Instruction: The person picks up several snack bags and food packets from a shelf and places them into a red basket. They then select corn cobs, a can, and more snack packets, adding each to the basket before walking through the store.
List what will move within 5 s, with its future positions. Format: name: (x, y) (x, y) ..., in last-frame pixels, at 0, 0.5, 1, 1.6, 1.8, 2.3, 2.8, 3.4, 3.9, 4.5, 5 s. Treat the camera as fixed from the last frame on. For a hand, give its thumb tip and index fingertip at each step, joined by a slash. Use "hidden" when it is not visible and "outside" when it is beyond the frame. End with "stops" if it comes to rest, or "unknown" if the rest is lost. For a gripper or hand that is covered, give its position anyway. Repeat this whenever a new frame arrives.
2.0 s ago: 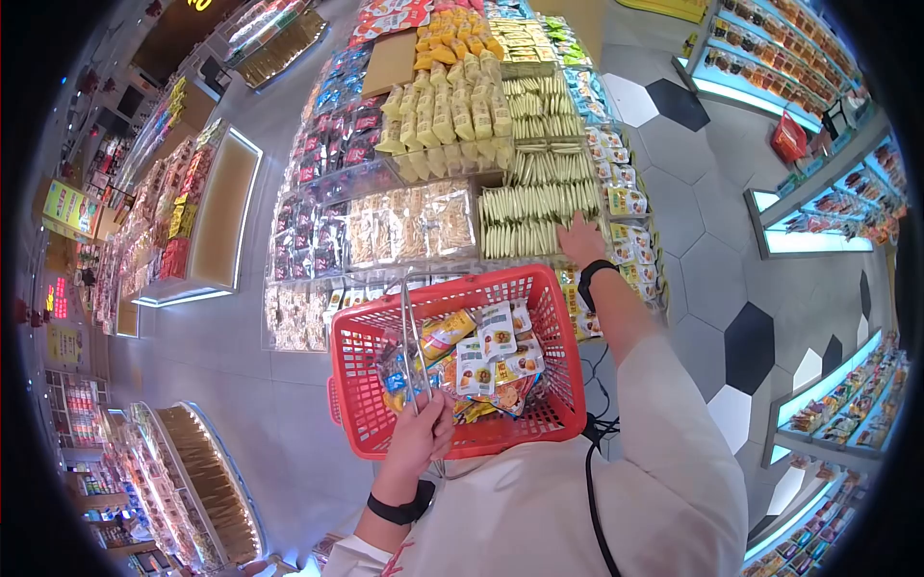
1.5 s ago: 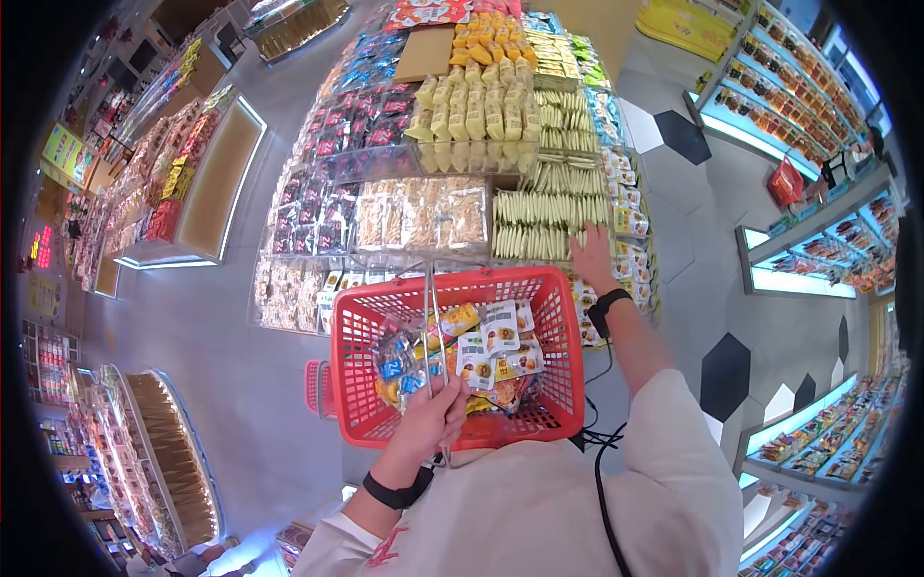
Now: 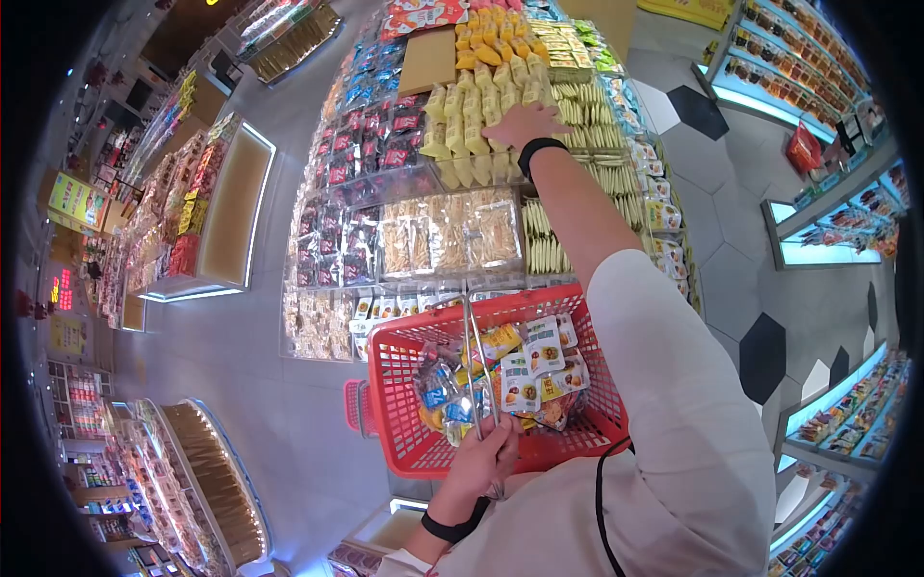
bunch of pale yellow snack packets: (520, 130) (520, 130) (520, 130) (521, 130) (521, 132) (518, 129) (520, 125) (515, 126) (488, 140) (493, 136) (496, 136)
right hand: (490, 134)/(526, 111) (493, 137)/(526, 110) (496, 139)/(526, 116) (496, 140)/(523, 117) (496, 140)/(523, 119) (496, 147)/(521, 116) (503, 140)/(532, 110) (508, 147)/(533, 113) (489, 162)/(507, 121) (491, 158)/(511, 130) (494, 157)/(515, 127)

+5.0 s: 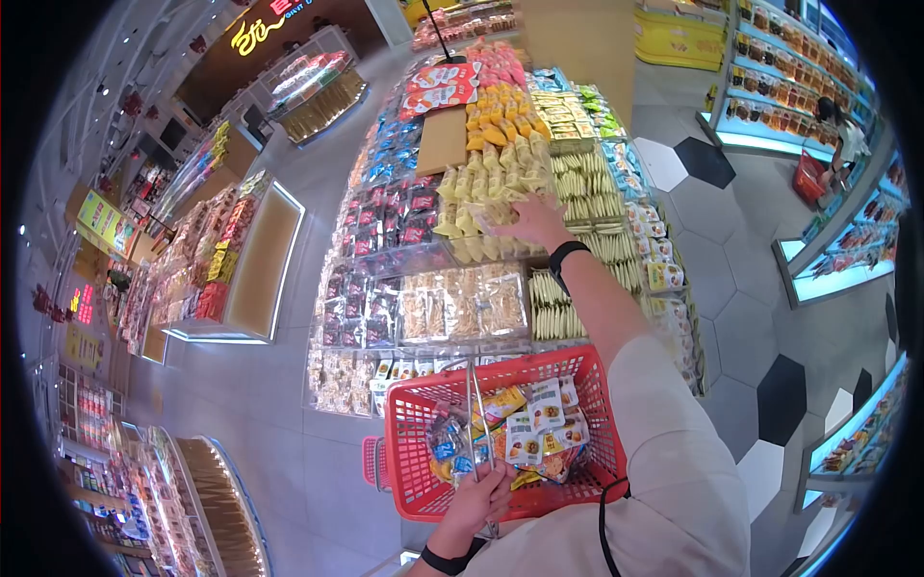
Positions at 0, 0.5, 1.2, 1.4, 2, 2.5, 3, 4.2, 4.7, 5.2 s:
red shopping basket: (505, 433) (499, 435) (504, 445) (506, 449) (515, 446) (451, 454) (446, 452) (476, 462) (500, 470) (498, 469)
bunch of pale yellow snack packets: (501, 215) (522, 210) (523, 421) stops
left hand: (500, 465)/(511, 474) (498, 460)/(510, 470) (502, 453)/(512, 468) (501, 456)/(509, 468) (505, 455)/(510, 457) (497, 478)/(501, 467) (392, 456)/(373, 434) (457, 511)/(463, 501) (481, 542)/(489, 536) (481, 542)/(495, 536)
right hand: (495, 237)/(516, 207) (516, 240)/(523, 206) (552, 466)/(534, 435) (560, 466)/(551, 438) (548, 526)/(534, 497) (480, 506)/(480, 503) (477, 486)/(479, 491) stops

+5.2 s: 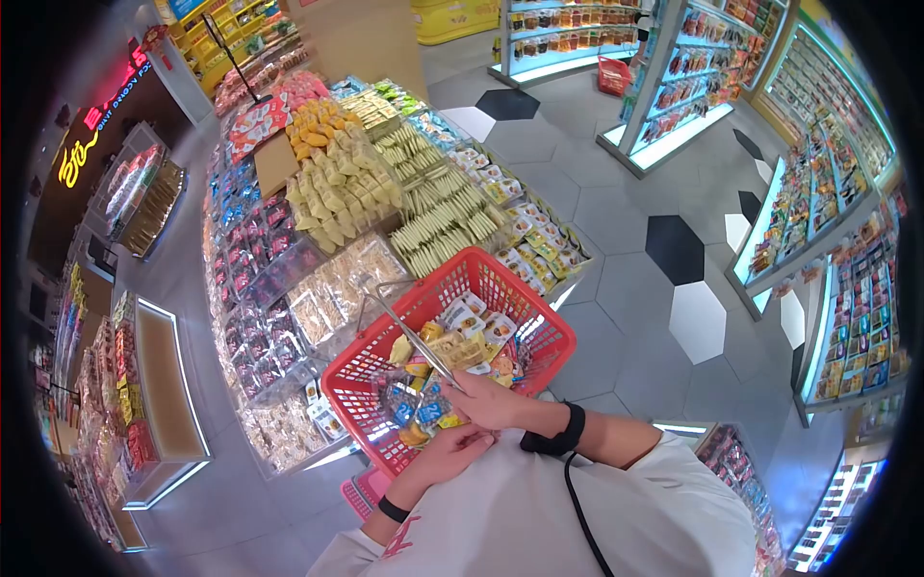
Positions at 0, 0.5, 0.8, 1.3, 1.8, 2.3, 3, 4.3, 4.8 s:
red shopping basket: (449, 361) (439, 363) (428, 365) (426, 367) (427, 368) (425, 370) (432, 372) (447, 326) (441, 318)
left hand: (488, 443)/(496, 434) (489, 453)/(495, 432) (490, 470)/(498, 433) (488, 475)/(498, 431) (489, 467)/(497, 435) (487, 449)/(496, 422) (502, 429)/(503, 410) (459, 370)/(475, 384) (457, 371)/(472, 384)
right hand: (443, 390)/(453, 396) (442, 388)/(455, 397) (445, 391)/(453, 394) (445, 393)/(447, 392) (445, 391)/(448, 392) (445, 391)/(448, 393) (441, 392)/(443, 393) (497, 110)/(490, 110) (356, 115)/(364, 110)

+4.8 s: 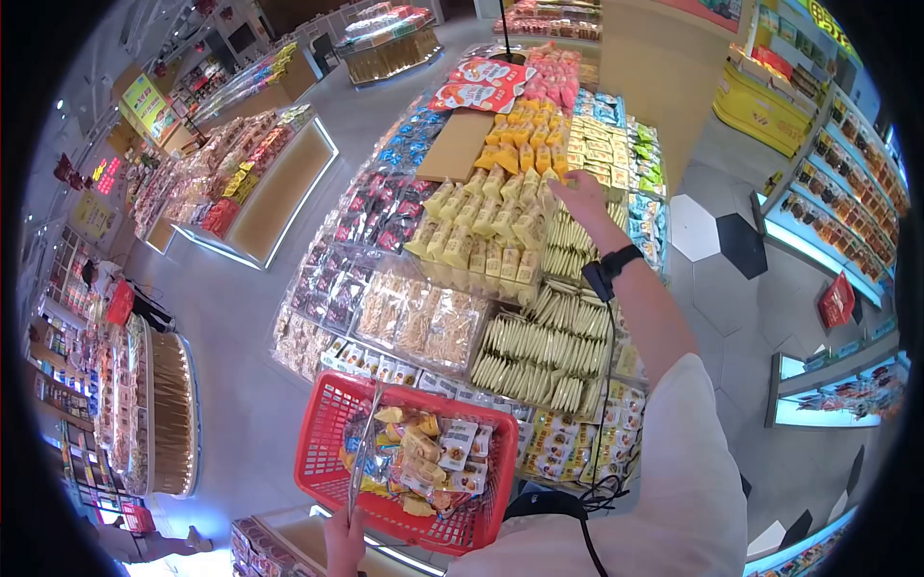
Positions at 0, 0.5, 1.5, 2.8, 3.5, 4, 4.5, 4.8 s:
red shopping basket: (407, 462) (405, 448) stops
bunch of orange-edged snack packets: (549, 164) (549, 164) (532, 157) (533, 158) (537, 159) (533, 158) (533, 150) (532, 138)
left hand: (358, 508)/(361, 519) (358, 504)/(357, 502) stops
right hand: (549, 184)/(569, 179) (504, 166)/(530, 150) (513, 167)/(523, 149) (510, 168)/(519, 151) (519, 168)/(521, 151) (522, 171)/(527, 143) (522, 166)/(529, 139) (525, 147)/(536, 126)

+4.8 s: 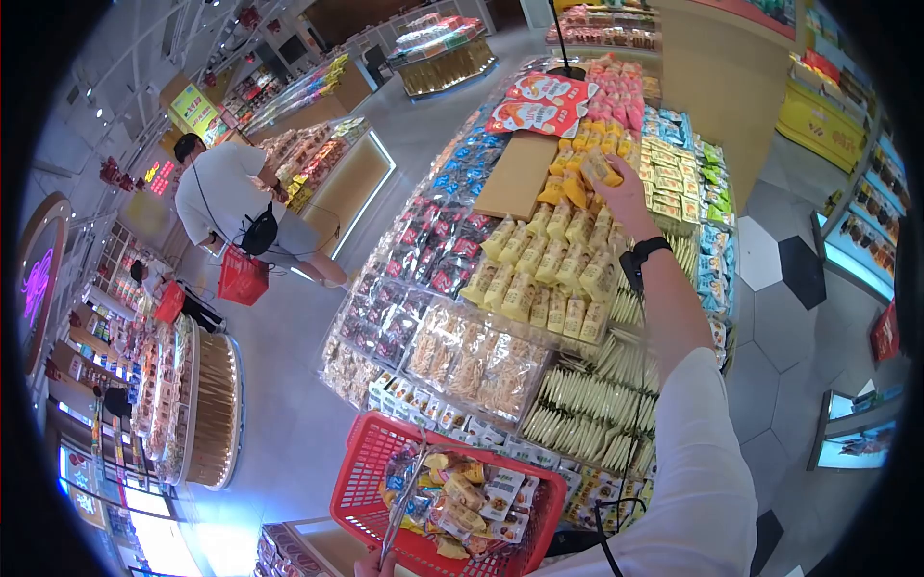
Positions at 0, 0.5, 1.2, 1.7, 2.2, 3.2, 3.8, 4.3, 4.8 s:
red shopping basket: (448, 498) (441, 504) (427, 531) (408, 562) outside outside outside outside outside
bunch of orange-edged snack packets: (601, 170) (654, 178) (519, 475) (572, 563) stops
left hand: (393, 555)/(392, 550) (392, 551)/(389, 560) (390, 555)/(393, 564) (391, 570)/outside (384, 570)/outside outside outside outside outside
right hand: (595, 183)/(605, 157) (660, 209)/(653, 178) (493, 549)/(480, 517) outside outside outside outside outside outside

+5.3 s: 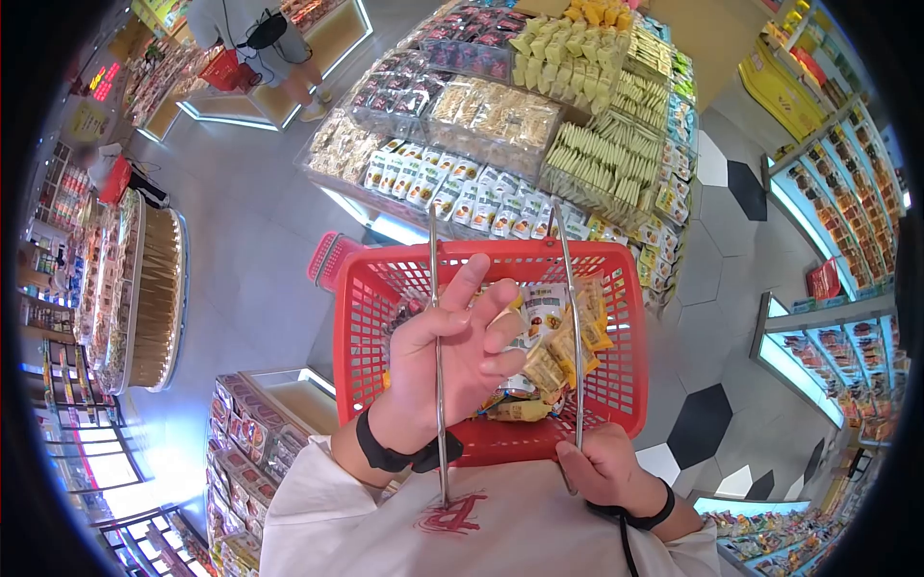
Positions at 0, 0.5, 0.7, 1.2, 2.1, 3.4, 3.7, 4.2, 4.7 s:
red shopping basket: (491, 349) (550, 433) (578, 469) (651, 487) (672, 482) (641, 552) outside outside outside
left hand: (460, 325)/(479, 251) (556, 468)/(590, 363) (584, 504)/(622, 416) (617, 464)/(647, 405) (711, 409)/(705, 402) (715, 514)/(705, 520) outside outside outside
right hand: (558, 451)/(577, 471) (589, 512)/(608, 523) (603, 530)/(620, 536) (632, 545)/(637, 547) (626, 526)/(613, 510) (629, 562)/(607, 560) outside outside outside

